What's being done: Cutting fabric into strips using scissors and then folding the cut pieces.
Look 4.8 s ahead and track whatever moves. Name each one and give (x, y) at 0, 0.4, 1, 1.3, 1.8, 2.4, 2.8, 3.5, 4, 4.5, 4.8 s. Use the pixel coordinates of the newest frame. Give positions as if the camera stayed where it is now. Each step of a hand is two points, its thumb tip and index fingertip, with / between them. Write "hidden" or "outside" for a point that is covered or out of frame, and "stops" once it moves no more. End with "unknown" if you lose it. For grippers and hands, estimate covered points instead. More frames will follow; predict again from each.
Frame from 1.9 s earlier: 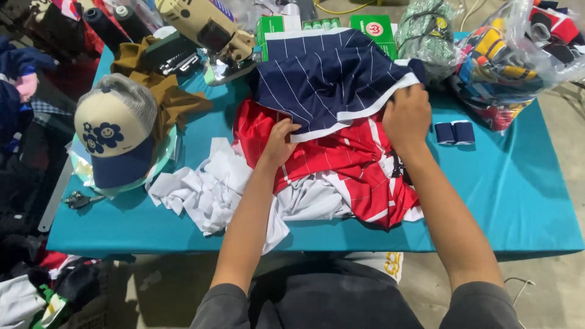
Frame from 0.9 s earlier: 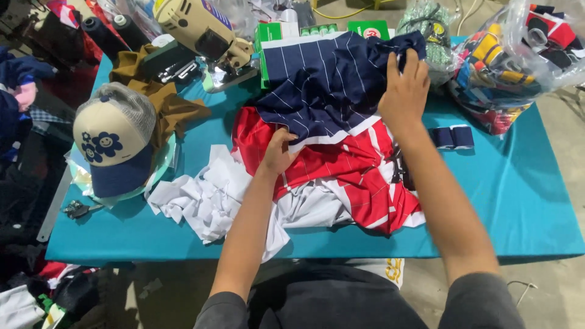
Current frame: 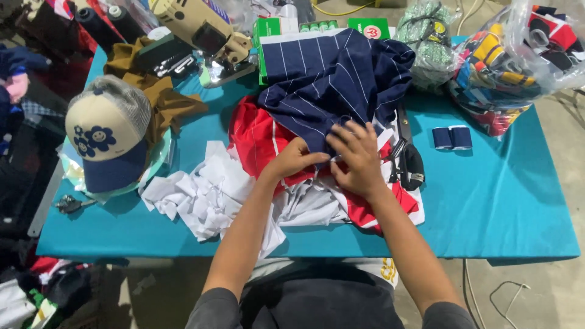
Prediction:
navy pinstriped fabric: (335, 90) (339, 98) (335, 87) (341, 87) (342, 86) (343, 93) (340, 92) (338, 96) (337, 100) (333, 101) (332, 102)
left hand: (328, 159)/(328, 157) (299, 80)/(312, 98) (280, 32)/(265, 32) (303, 68)/(285, 40) (338, 70)/(338, 50) (319, 78)/(329, 69) (319, 60)/(307, 43) (314, 72)/(306, 54) (339, 135)/(311, 165) (317, 137)/(315, 130) (315, 132)/(316, 129)
right hand: (331, 160)/(326, 138) (371, 181)/(362, 167) (355, 161)/(353, 168) (337, 164)/(337, 160) (333, 162)/(335, 162) (332, 165)/(334, 162) (332, 164)/(334, 162) (333, 165)/(335, 163) (360, 162)/(356, 161) (337, 163)/(334, 162) (335, 165)/(332, 164)

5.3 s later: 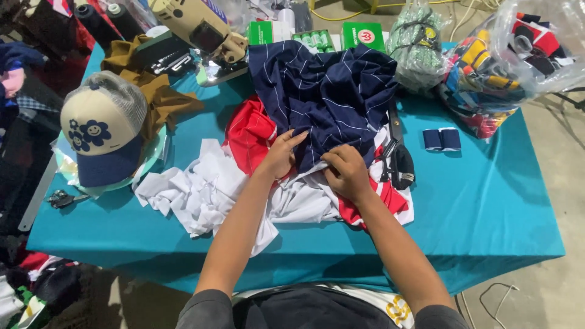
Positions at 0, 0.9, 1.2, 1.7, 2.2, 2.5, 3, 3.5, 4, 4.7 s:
navy pinstriped fabric: (324, 101) (323, 101) (326, 100) (324, 96) (326, 80) (327, 85) stops
large black scissors: (397, 144) (397, 144) (397, 144) (397, 144) (396, 136) (395, 135) (395, 133) (394, 133) (396, 133) (396, 140)
left hand: (306, 133)/(306, 132) (313, 134)/(314, 130) (311, 136)/(311, 134) (298, 125)/(302, 126) (283, 51)/(292, 60) (285, 63)/(291, 70) (288, 63)/(295, 67) (293, 62)/(299, 65) (296, 62)/(301, 65) (294, 71)/(296, 84)
right hand: (328, 163)/(322, 158) (328, 165)/(322, 158) (326, 166)/(322, 162) (318, 171)/(323, 159) (387, 145)/(399, 135) (383, 141)/(398, 131) (384, 138)/(397, 131) (384, 140)/(398, 131) (388, 140)/(397, 131) (388, 161)/(402, 148)

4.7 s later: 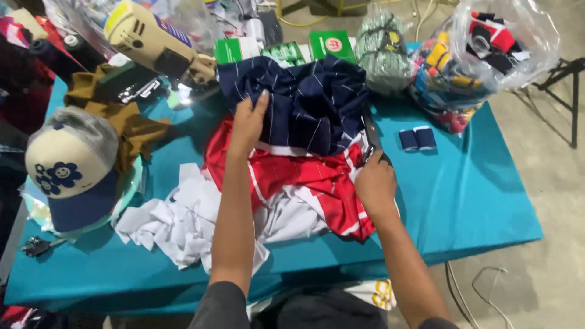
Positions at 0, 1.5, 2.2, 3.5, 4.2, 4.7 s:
large black scissors: (374, 146) (322, 185) (316, 177) stops
left hand: (264, 92)/(269, 104) (293, 123)/(273, 83) (286, 131)/(271, 83) (285, 131)/(279, 85) (287, 133)/(281, 85) (293, 135)/(285, 86)
right hand: (368, 169)/(380, 155) (348, 239)/(325, 227) (317, 218)/(313, 196) (314, 219)/(315, 193) (315, 221)/(318, 192) (318, 225)/(319, 192)

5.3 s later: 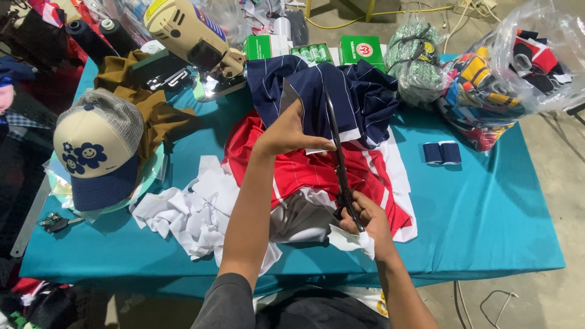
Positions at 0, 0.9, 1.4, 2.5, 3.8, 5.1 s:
large black scissors: (343, 176) (342, 176) (367, 201) (416, 195) stops
left hand: (322, 137)/(318, 86) (326, 138)/(317, 84) (319, 127)/(296, 78) (302, 91)/(310, 91) (322, 92)/(327, 111) (336, 104)/(335, 104)
right hand: (337, 220)/(337, 195) (335, 219)/(337, 198) (395, 261)/(368, 227) (371, 132)/(388, 116) (364, 100)/(364, 110) (350, 114)/(348, 99)

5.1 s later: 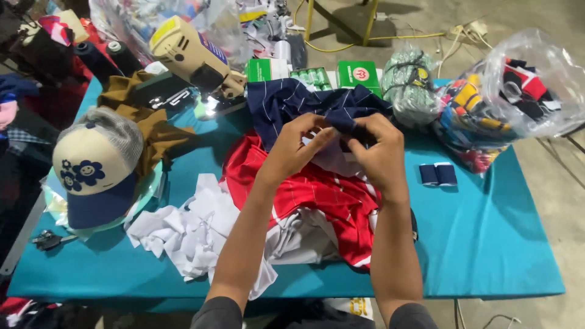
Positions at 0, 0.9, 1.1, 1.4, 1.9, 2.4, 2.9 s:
left hand: (335, 131)/(334, 130) (339, 115)/(318, 134) (340, 125)/(324, 119) (333, 119)/(335, 134) (338, 134)/(334, 111) (319, 115)/(311, 142) (326, 126)/(325, 138)
right hand: (349, 139)/(347, 125) (334, 145)/(329, 126) (345, 137)/(341, 125) (358, 123)/(351, 110) (357, 128)/(349, 115) (332, 137)/(337, 124) (371, 108)/(353, 120)

